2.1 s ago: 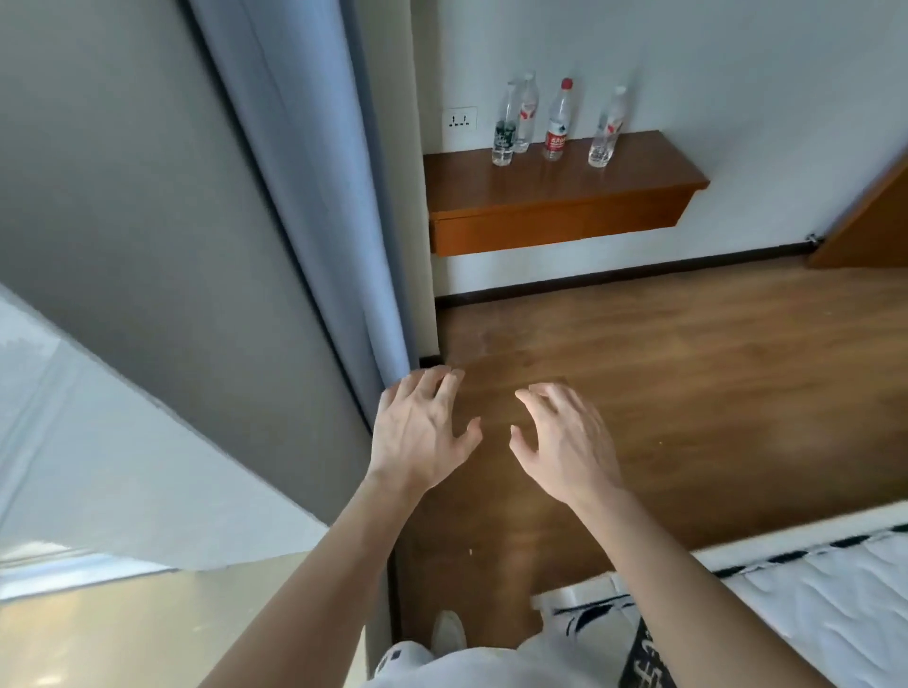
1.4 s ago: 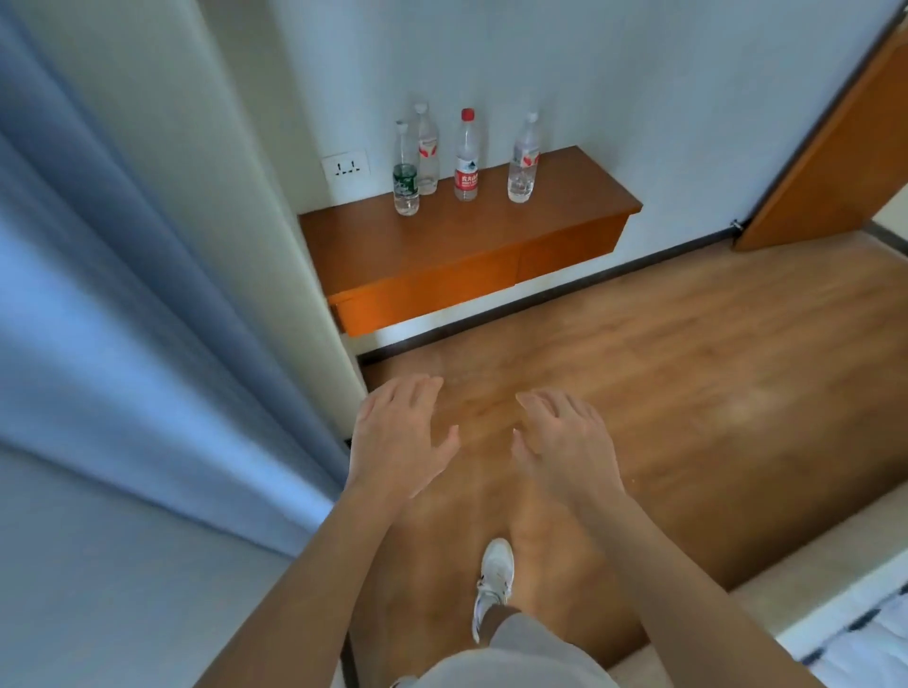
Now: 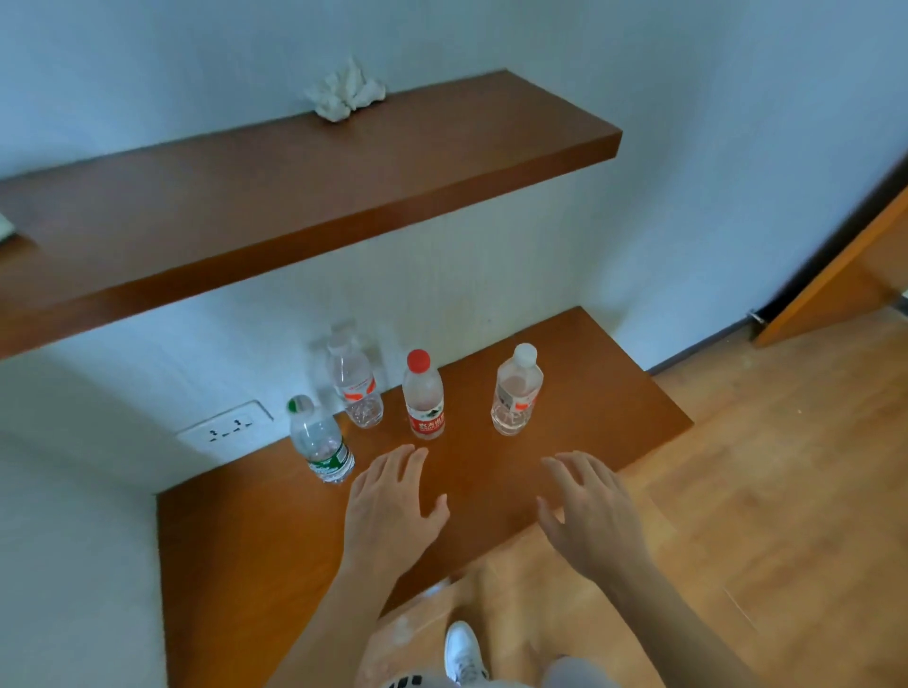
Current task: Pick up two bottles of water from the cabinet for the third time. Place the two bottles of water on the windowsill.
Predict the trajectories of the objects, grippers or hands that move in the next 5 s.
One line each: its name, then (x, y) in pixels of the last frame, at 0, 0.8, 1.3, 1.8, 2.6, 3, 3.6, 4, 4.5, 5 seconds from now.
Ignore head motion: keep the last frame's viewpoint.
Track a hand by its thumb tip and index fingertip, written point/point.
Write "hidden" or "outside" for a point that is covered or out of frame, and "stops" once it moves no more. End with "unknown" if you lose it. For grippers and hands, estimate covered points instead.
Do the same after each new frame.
red-capped water bottle with red label: (424, 399) (421, 392) (435, 376) (479, 362) (855, 387) outside outside hidden hidden hidden
white-capped clear water bottle: (516, 392) (517, 386) (527, 378) (575, 359) outside outside outside hidden hidden hidden
left hand: (447, 491)/(423, 446) (452, 412)/(407, 379) (469, 380)/(437, 364) (511, 371)/(477, 336) (907, 421)/(865, 360) outside outside unknown
right hand: (540, 507)/(547, 471) (482, 402)/(522, 365) (496, 384)/(527, 360) (535, 359)/(574, 330) (906, 428)/outside outside outside unknown

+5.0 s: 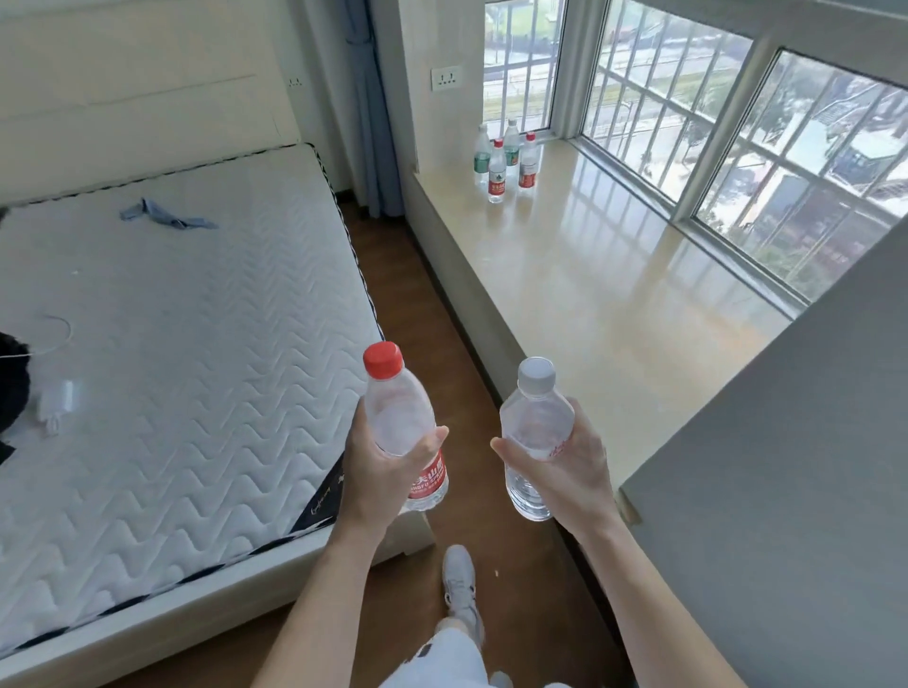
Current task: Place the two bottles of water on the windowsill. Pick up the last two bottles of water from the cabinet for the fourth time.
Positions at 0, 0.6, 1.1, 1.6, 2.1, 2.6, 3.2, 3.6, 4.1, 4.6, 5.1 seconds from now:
red-capped water bottle with red label: (404, 426) (393, 207) (379, 127) (395, 74) (428, 48) (475, 40) (516, 87) (535, 142) (545, 167) (547, 184) (547, 190)
white-capped clear water bottle: (536, 434) (479, 223) (446, 151) (444, 97) (470, 78) (495, 50) (528, 98) (551, 155) (561, 176) (564, 193) (565, 199)
left hand: (445, 427)/(394, 383) (422, 235)/(385, 217) (405, 164)/(379, 145) (414, 112)/(397, 97) (444, 78)/(436, 72) (485, 68)/(490, 57) (519, 114)/(528, 116) (536, 174)/(541, 163) (549, 190)/(551, 185) (541, 211)/(546, 204) (537, 217)/(544, 208)
right hand: (494, 444)/(527, 407) (458, 245)/(481, 232) (433, 173)/(449, 168) (433, 117)/(447, 116) (461, 105)/(474, 96) (490, 77)/(507, 83) (521, 130)/(538, 137) (541, 182)/(558, 185) (553, 191)/(570, 200) (545, 219)/(565, 218) (546, 227)/(560, 224)

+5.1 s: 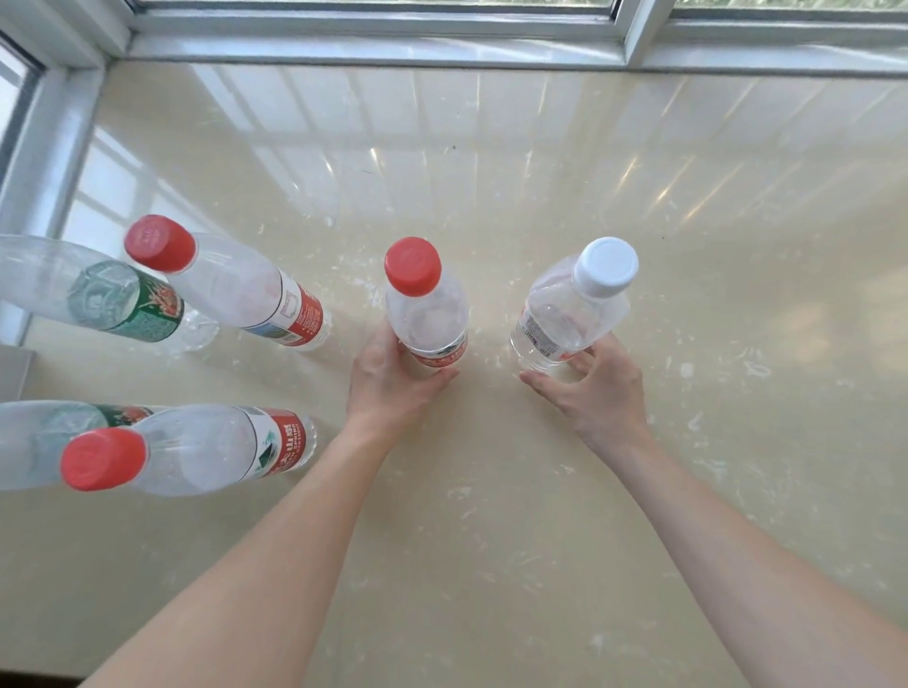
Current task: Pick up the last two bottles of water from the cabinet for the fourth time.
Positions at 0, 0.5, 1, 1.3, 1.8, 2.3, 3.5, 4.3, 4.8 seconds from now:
left hand: (456, 371)/(421, 324) (440, 423)/(378, 356) outside/(372, 452) unknown
right hand: (522, 378)/(553, 341) (576, 417)/(611, 347) (876, 608)/outside unknown

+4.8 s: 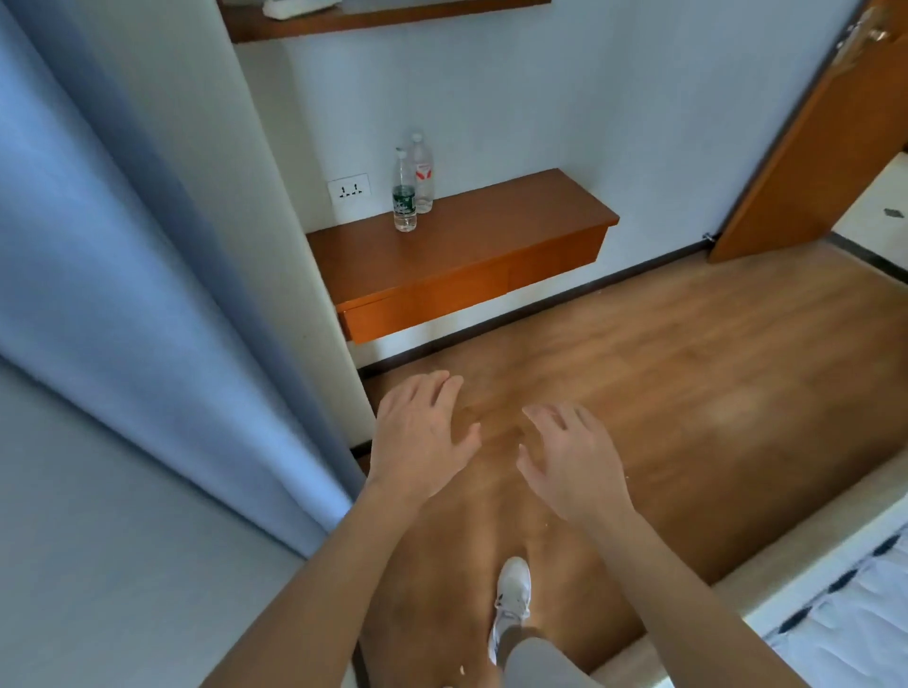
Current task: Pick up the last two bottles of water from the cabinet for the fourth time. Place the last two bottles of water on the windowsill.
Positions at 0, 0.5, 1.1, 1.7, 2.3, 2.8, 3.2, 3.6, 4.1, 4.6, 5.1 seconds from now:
green-label water bottle: (404, 192) (404, 192) (404, 192) (404, 192) (404, 192) (400, 188) (400, 187) (401, 191) (395, 171) (398, 141) (389, 152)
white-capped bottle with red and white label: (421, 173) (421, 173) (421, 173) (421, 173) (421, 173) (419, 170) (418, 174) (417, 176) (428, 154) (442, 131) (413, 138)
left hand: (479, 420)/(458, 376) (504, 272)/(487, 250) (490, 195)/(472, 180) (443, 181)/(427, 176) (412, 195)/(381, 192) (423, 184)/(393, 180) (419, 183)/(396, 179) (420, 189)/(397, 182) (414, 160)/(385, 164) (417, 133)/(392, 131) (407, 131)/(380, 152)
right hand: (526, 452)/(531, 418) (540, 294)/(547, 277) (516, 209)/(518, 196) (465, 171)/(466, 161) (428, 176)/(433, 168) (409, 175)/(420, 165) (409, 184)/(418, 164) (406, 187)/(415, 175) (414, 156)/(424, 145) (429, 134)/(435, 123) (411, 147)/(399, 130)

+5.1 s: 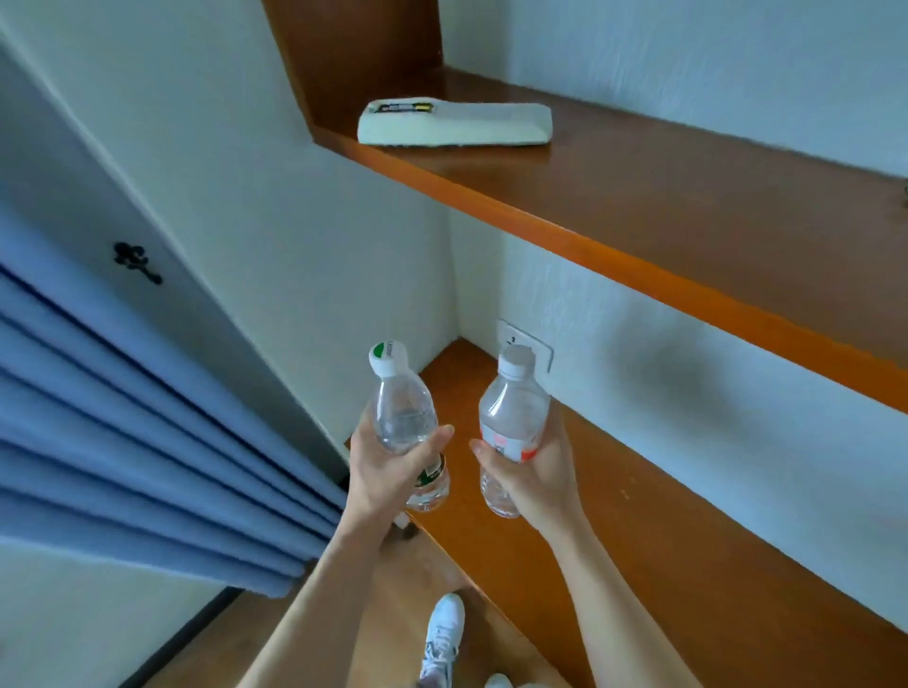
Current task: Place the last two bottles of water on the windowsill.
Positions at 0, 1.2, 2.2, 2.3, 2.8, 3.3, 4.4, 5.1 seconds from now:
green-label water bottle: (409, 423) outside hidden hidden hidden hidden hidden hidden
white-capped bottle with red and white label: (511, 428) outside outside outside outside hidden hidden hidden
left hand: (450, 431)/(419, 402) outside unknown
right hand: (474, 443)/(513, 392) outside outside outside outside unknown

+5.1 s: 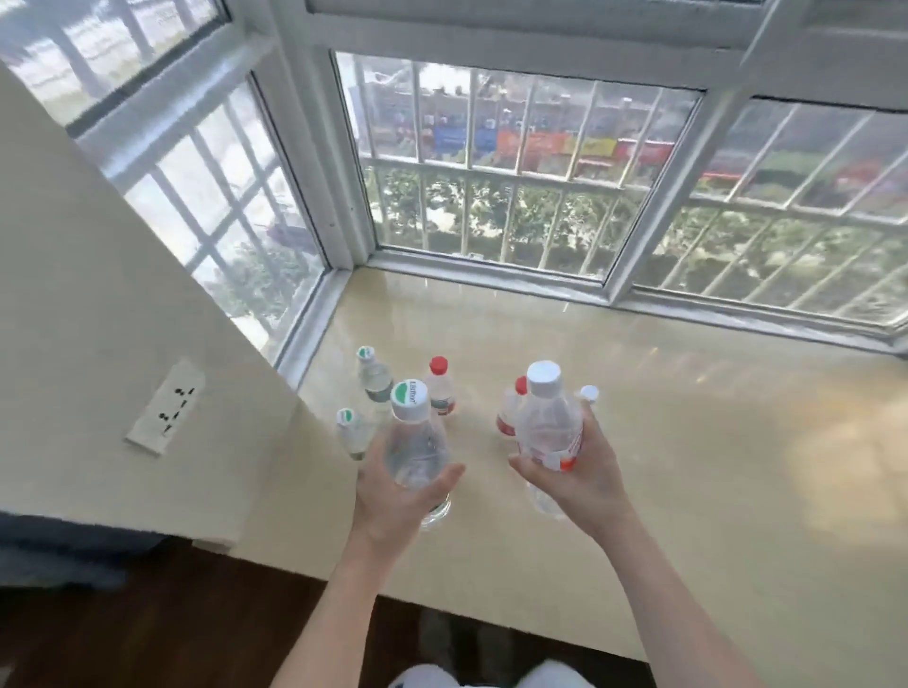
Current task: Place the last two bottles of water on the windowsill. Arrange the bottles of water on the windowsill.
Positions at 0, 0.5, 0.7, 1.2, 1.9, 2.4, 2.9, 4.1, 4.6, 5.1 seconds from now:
green-label water bottle: (417, 450) (510, 439) (514, 444) (518, 446) (517, 455) (515, 458) (515, 464) stops
white-capped bottle with red and white label: (548, 436) (604, 469) (593, 463) (582, 460) (576, 467) (580, 469) (579, 473) stops
left hand: (468, 476)/(432, 436) (540, 473)/(509, 442) (538, 478)/(511, 448) (531, 474)/(512, 444) (519, 483)/(508, 446) (514, 489)/(504, 456) (513, 497)/(505, 461) (421, 558)/(409, 519) (363, 474)/(338, 428) (375, 458)/(355, 424)
right hand: (512, 466)/(541, 417) (561, 496)/(601, 472) (561, 486)/(590, 467) (550, 469)/(572, 464) (553, 494)/(574, 457) (546, 497)/(571, 470) (541, 493)/(565, 480) (527, 578)/(550, 555) (415, 483)/(444, 434) (406, 465)/(435, 435)

